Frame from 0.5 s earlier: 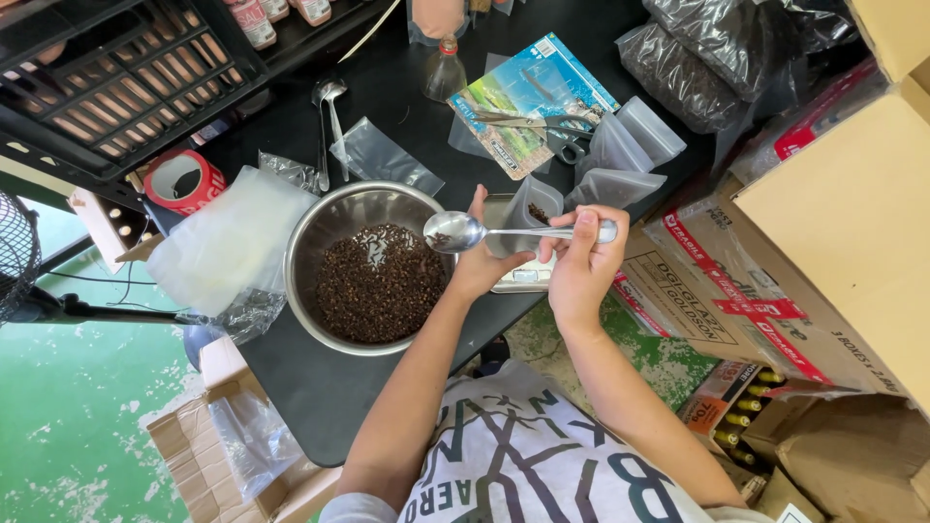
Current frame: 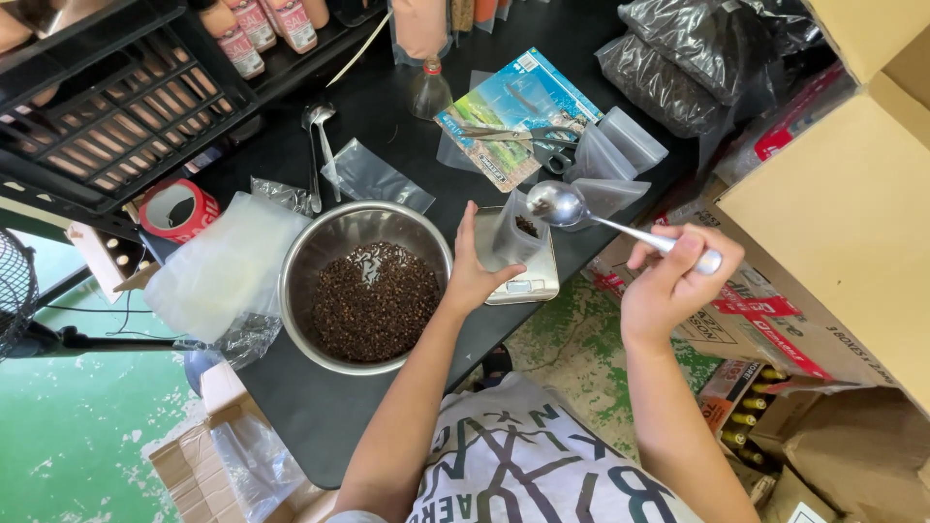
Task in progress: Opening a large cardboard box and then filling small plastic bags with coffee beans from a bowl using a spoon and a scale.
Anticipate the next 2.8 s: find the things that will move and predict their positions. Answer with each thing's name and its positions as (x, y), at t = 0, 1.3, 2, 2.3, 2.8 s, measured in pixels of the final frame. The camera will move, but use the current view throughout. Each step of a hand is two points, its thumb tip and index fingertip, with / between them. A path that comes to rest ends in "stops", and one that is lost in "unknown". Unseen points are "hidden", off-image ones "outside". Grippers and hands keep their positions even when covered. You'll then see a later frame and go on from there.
metal spoon with white handle: (619, 227) (460, 285) (507, 257) (635, 221) (491, 254)
left hand: (525, 270)/(470, 200) (406, 279)/(393, 278) (393, 292)/(393, 283) (402, 285)/(407, 282) (405, 293)/(400, 289)
right hand: (699, 238)/(692, 230) (505, 263)/(496, 264) (582, 244)/(574, 241) (730, 243)/(716, 241) (549, 249)/(530, 250)

